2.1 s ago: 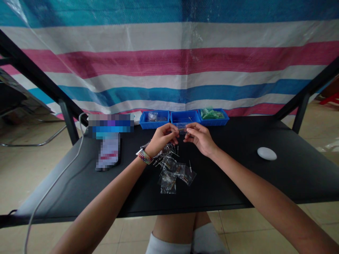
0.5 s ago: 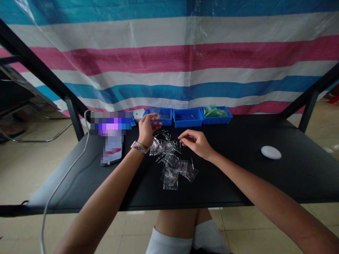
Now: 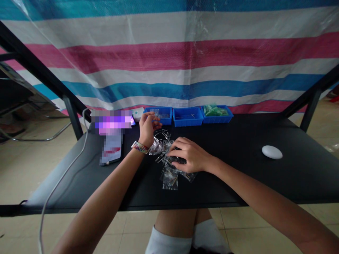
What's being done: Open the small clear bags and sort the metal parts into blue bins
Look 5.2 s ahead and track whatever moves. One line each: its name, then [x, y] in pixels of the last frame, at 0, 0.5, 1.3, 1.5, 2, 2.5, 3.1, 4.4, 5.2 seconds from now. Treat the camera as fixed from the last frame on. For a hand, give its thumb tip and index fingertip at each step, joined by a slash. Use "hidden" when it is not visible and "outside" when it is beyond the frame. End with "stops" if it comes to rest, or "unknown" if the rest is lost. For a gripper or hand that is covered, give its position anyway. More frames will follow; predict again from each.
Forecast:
small clear plastic bag: [169, 161] [172, 158] [174, 146] [180, 132] [183, 127] stops
left hand: [155, 116]/[154, 114] [163, 117]/[162, 116] [170, 120]/[170, 121] [177, 124]/[177, 129] [182, 128]/[178, 122] [184, 131]/[180, 128] [184, 133]/[181, 132] [184, 130]/[180, 133] [185, 129]/[179, 131]
right hand: [172, 164]/[168, 158] [171, 163]/[166, 155] [176, 145]/[181, 144] [180, 135]/[184, 135] [187, 130]/[186, 121] [184, 131]/[186, 131] [182, 133]/[185, 134] [184, 132]/[189, 134] [187, 130]/[186, 131]

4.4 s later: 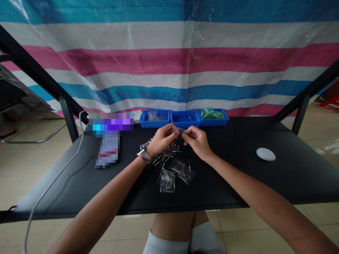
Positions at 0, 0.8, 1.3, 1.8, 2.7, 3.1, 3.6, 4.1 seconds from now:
small clear plastic bag: [181, 131] [180, 132] [179, 129] [154, 117] hidden hidden hidden hidden
small clear plastic bag: [169, 152] [169, 152] [169, 152] [169, 152] [170, 150] [173, 146] [179, 134] [181, 130]
left hand: [181, 133]/[177, 135] [182, 132]/[176, 134] [180, 130]/[175, 131] [156, 116]/[151, 116] [160, 123]/[158, 121] [166, 123]/[165, 122] [181, 135]/[179, 131] [181, 134]/[179, 132]
right hand: [181, 134]/[186, 137] [184, 132]/[183, 134] [182, 133]/[183, 130] [181, 139]/[179, 135] [173, 154]/[167, 148] [176, 143]/[175, 144] [183, 133]/[183, 132] [182, 134]/[186, 127]

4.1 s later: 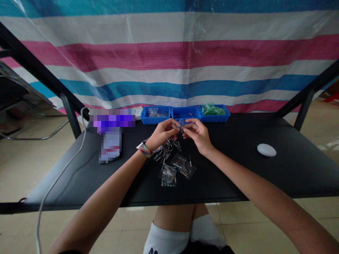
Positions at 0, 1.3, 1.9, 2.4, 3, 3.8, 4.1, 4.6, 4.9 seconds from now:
small clear plastic bag: [182, 126] [181, 129] [181, 131] [180, 131] [180, 125] [160, 115] hidden hidden hidden
small clear plastic bag: [179, 162] [179, 162] [179, 162] [179, 162] [179, 162] [179, 162] [179, 162] [176, 159] [180, 135]
left hand: [181, 130]/[180, 128] [181, 126]/[177, 130] [181, 127]/[177, 131] [180, 127]/[176, 131] [180, 128]/[177, 120] [158, 118]/[157, 116] [161, 118]/[160, 117] [165, 119]/[163, 118] [175, 121]/[177, 130]
right hand: [183, 130]/[187, 123] [185, 130]/[183, 122] [182, 130]/[183, 130] [182, 130]/[183, 131] [185, 127]/[181, 122] [175, 153]/[170, 155] [175, 161]/[171, 156] [174, 154]/[171, 153] [182, 132]/[181, 128]

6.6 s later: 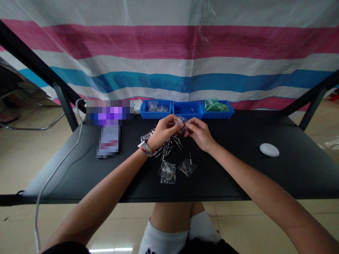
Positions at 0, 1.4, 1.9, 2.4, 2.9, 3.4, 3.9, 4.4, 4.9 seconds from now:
small clear plastic bag: [182, 125] [183, 123] [182, 123] [182, 122] [182, 122] [179, 118] [160, 108] hidden hidden
left hand: [185, 125]/[181, 125] [186, 128]/[181, 130] [186, 126]/[180, 128] [180, 119]/[178, 123] [182, 123]/[178, 119] [179, 119]/[173, 113] [159, 110]/[155, 109] [154, 130]/[151, 127] [148, 142]/[142, 138]
right hand: [187, 124]/[189, 126] [184, 126]/[186, 127] [184, 125]/[186, 127] [187, 123]/[185, 121] [190, 122]/[188, 118] [191, 122]/[189, 121] [190, 124]/[188, 124] [189, 125]/[186, 125] [188, 126]/[186, 126]

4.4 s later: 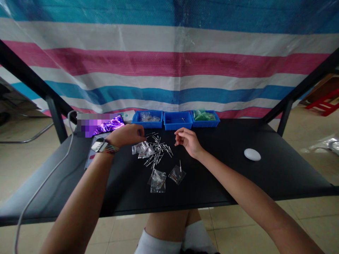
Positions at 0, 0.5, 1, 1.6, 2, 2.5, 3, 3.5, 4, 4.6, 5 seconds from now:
small clear plastic bag: [138, 149] [134, 153] [133, 159] [162, 144] [167, 144] [172, 137] [174, 131] [172, 131] [173, 131] [175, 130] [171, 133]
left hand: [146, 140]/[143, 138] [139, 153]/[134, 148] [138, 158]/[135, 158] [158, 148]/[157, 150] [160, 153]/[161, 149] [168, 137]/[171, 139] [173, 129]/[170, 123] [164, 128]/[165, 128] [152, 122]/[154, 125] [170, 136]/[173, 138] [163, 127]/[167, 133]
right hand: [178, 135]/[176, 135] [178, 135]/[175, 135] [177, 135]/[175, 136] [172, 138]/[171, 136] [172, 141]/[169, 139] [176, 135]/[176, 135] [181, 131]/[180, 129] [176, 134]/[179, 132] [176, 133]/[179, 132] [177, 133]/[180, 131] [175, 134]/[176, 134]

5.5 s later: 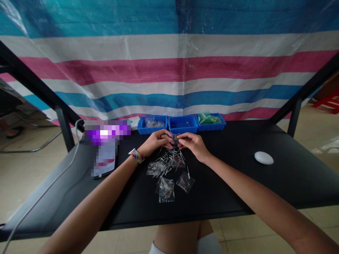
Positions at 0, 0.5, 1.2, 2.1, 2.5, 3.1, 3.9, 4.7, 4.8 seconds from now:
small clear plastic bag: [179, 161] [179, 161] [179, 161] [179, 161] [177, 158] [176, 145] [173, 139] stops
left hand: [172, 139]/[172, 138] [174, 141]/[173, 142] [172, 140]/[170, 141] [166, 135]/[169, 139] [169, 136]/[171, 143] [176, 143]/[174, 142] [173, 137]/[171, 136] stops
right hand: [179, 141]/[178, 139] [180, 140]/[182, 137] [181, 140]/[179, 139] [176, 154]/[177, 155] [176, 160]/[171, 159] [175, 143]/[179, 138] [177, 137]/[178, 134] stops

